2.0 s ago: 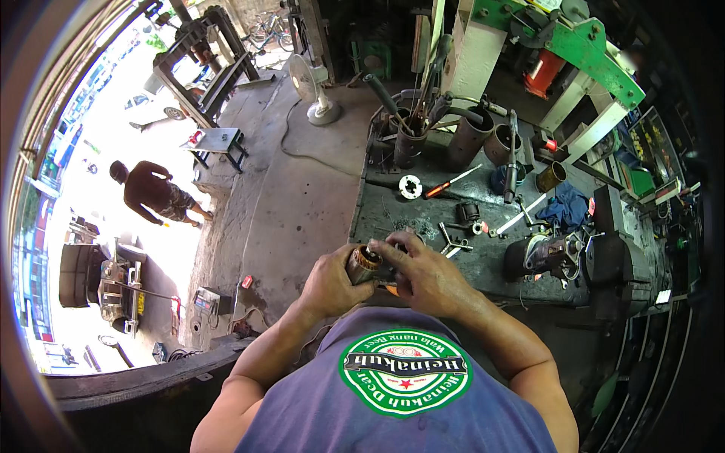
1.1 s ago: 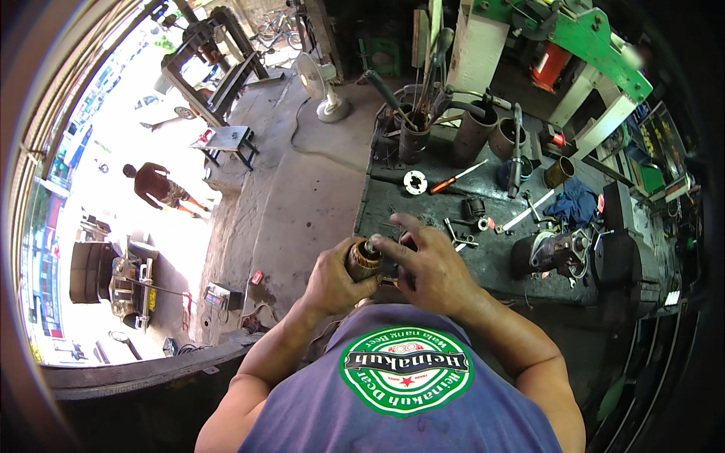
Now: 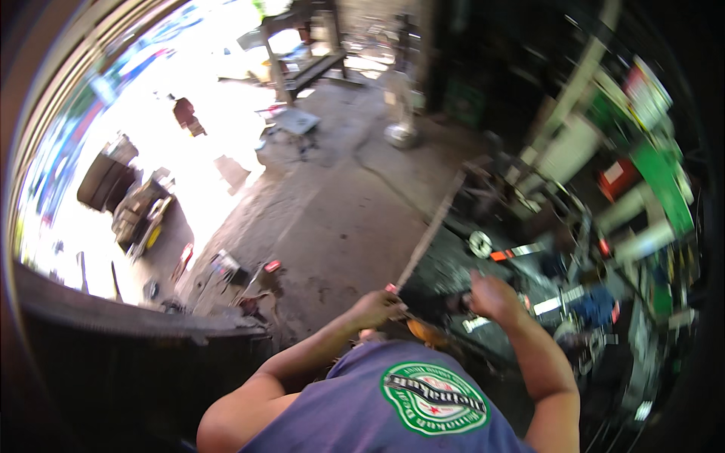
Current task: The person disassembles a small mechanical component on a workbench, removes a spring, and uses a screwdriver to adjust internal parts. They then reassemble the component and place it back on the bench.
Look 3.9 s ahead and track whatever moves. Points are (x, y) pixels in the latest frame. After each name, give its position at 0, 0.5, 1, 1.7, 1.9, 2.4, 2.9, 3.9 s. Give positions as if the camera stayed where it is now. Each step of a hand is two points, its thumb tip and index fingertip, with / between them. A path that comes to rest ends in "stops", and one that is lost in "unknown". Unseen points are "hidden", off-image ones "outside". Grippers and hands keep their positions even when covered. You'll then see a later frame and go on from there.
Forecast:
blue cloth rag: (594, 306) (594, 306) (594, 306) (594, 306) (599, 301) (644, 415) outside (567, 420)
left hand: (405, 308)/(400, 306) (380, 314)/(376, 306) (417, 293)/(424, 274) (397, 334)/(392, 306) (395, 341)/(389, 314) (497, 357)/(514, 334) outside/(576, 445) (588, 415)/(584, 410)
right hand: (470, 300)/(477, 278) (452, 290)/(453, 287) (478, 312)/(508, 291) (580, 314)/(593, 305) (606, 303)/(603, 301) (630, 434)/(637, 418) outside/(572, 448) (566, 446)/(577, 435)

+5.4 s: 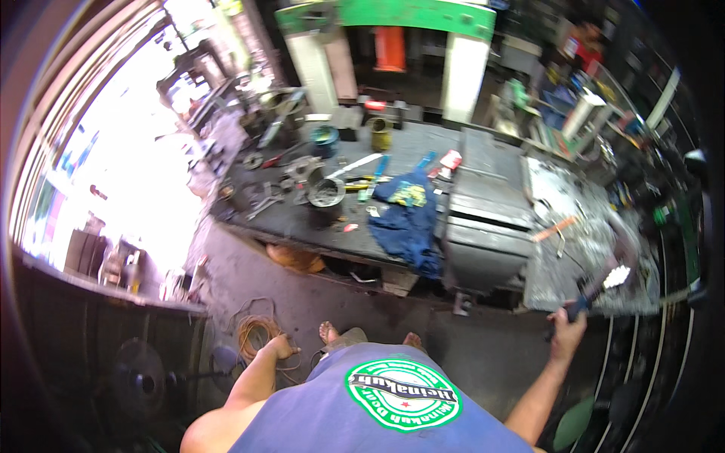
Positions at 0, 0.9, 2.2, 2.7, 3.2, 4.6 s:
claw hammer with blue handle: (589, 292) (225, 217) (213, 181) (245, 192) (297, 241) (278, 225)
left hand: (301, 352)/(288, 337) (235, 232)/(224, 220) (236, 203)/(237, 191) (233, 202)/(238, 187) (239, 185)/(245, 184) (228, 212)/(230, 206)
right hand: (561, 307)/(567, 299) (237, 223)/(231, 219) (222, 194)/(235, 192) (253, 203)/(268, 202) (313, 236)/(321, 216) (226, 211)/(231, 208)

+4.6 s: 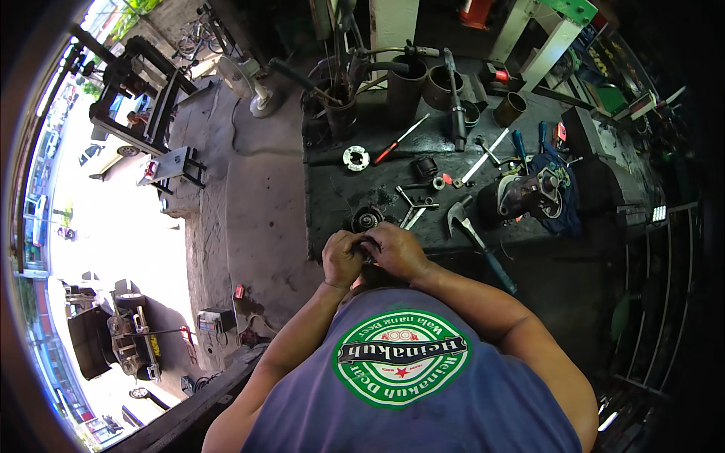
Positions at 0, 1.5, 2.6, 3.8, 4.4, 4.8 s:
round metal brush holder plate: (356, 159) (359, 156) (379, 239) (379, 242) (380, 247) (382, 236)
left hand: (358, 243)/(363, 234) (360, 167)/(361, 138) (373, 254)/(358, 226) (377, 249)/(367, 224) (382, 258)/(373, 233) (393, 244)/(379, 215)
right hand: (364, 244)/(365, 237) (425, 272)/(426, 238) (389, 249)/(388, 216) (387, 240)/(382, 225) (388, 248)/(387, 225) (395, 225)/(385, 217)

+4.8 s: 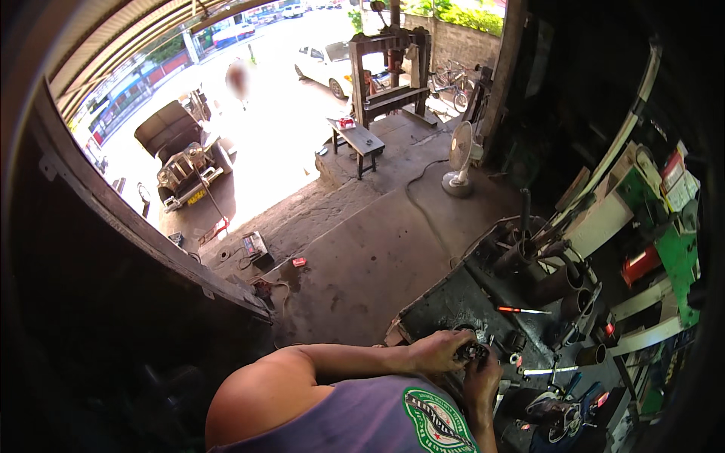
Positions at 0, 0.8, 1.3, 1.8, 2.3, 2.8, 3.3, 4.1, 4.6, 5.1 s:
round metal brush holder plate: (471, 353) (476, 331) (471, 335) (472, 338) (469, 334) (469, 333) (465, 334) (464, 337) (462, 339) (458, 337)
left hand: (463, 364)/(475, 341) (462, 332)/(470, 317) (461, 336)/(468, 324) (459, 336)/(464, 325) (458, 332)/(464, 326) (462, 330)/(465, 326) (444, 339)/(476, 332) (451, 338)/(472, 333) (446, 339)/(470, 335) (438, 360)/(458, 318)
right hand: (476, 356)/(477, 345) (470, 340)/(486, 331) (463, 345)/(468, 338) (463, 345)/(468, 338) (462, 341)/(466, 338) (462, 336)/(467, 335) (446, 344)/(437, 347) (439, 344)/(434, 348) (438, 350)/(439, 352) (449, 362)/(453, 348)

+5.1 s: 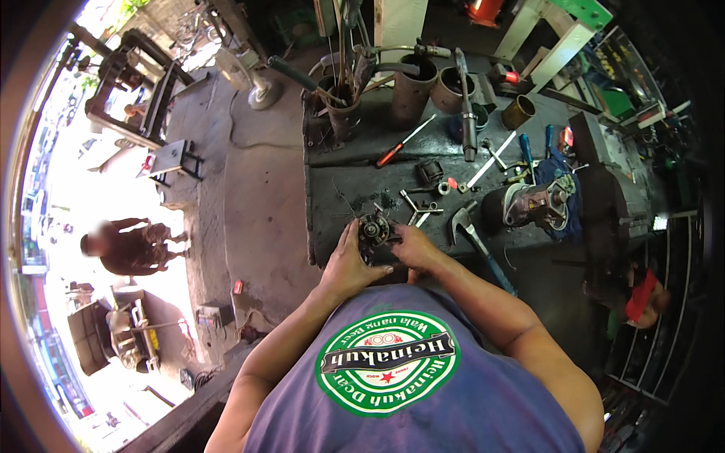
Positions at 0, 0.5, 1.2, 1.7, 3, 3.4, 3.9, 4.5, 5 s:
left hand: (380, 265)/(352, 217) (375, 253)/(368, 216) (366, 256)/(349, 211) (361, 262)/(350, 219) (361, 266)/(351, 216) (371, 261)/(363, 226) (370, 254)/(365, 222) (358, 266)/(342, 228) (369, 251)/(360, 213)
right hand: (394, 248)/(385, 232) (384, 230)/(386, 236) (389, 253)/(388, 221) (394, 262)/(396, 231) (421, 267)/(422, 248) (417, 274)/(417, 256) (418, 268)/(421, 248) (425, 280)/(427, 261) (371, 254)/(377, 218)

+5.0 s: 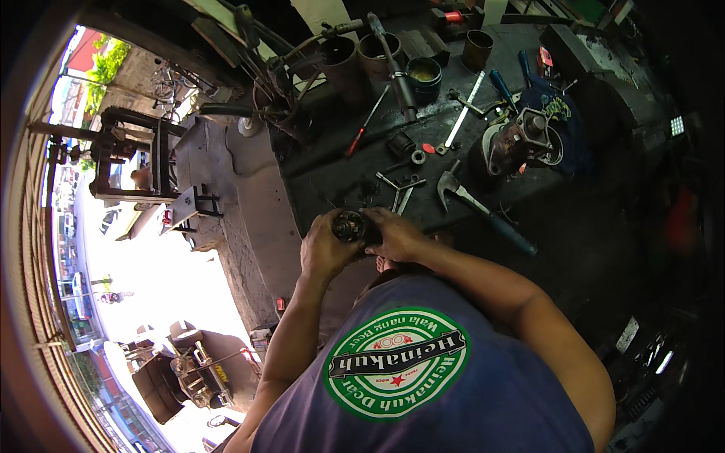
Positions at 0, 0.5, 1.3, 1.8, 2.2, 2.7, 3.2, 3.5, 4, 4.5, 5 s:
copper-wound motor armature: (352, 228) (326, 236) (334, 207) (340, 199) (349, 201) (353, 210) (361, 217) stops
round metal brush holder plate: (348, 226) (311, 238) (322, 203) (324, 198) (339, 195) (350, 210) (361, 217) (361, 217) (361, 217) (352, 217) (354, 217)
left hand: (359, 244)/(340, 209) (327, 254)/(312, 223) (318, 217)/(318, 203) (332, 190)/(319, 200) (346, 199)/(326, 197) (357, 231)/(341, 198) (340, 230)/(360, 190) (339, 251)/(327, 200) (347, 267)/(317, 231) (351, 242)/(341, 206) (354, 237)/(351, 205)
right hand: (366, 246)/(363, 208) (340, 251)/(334, 212) (344, 229)/(338, 187) (350, 222)/(340, 188) (358, 221)/(346, 184) (370, 234)/(364, 196) (389, 240)/(386, 208) (420, 240)/(421, 216) (400, 252)/(390, 231) (364, 244)/(360, 198) (360, 239)/(357, 200)

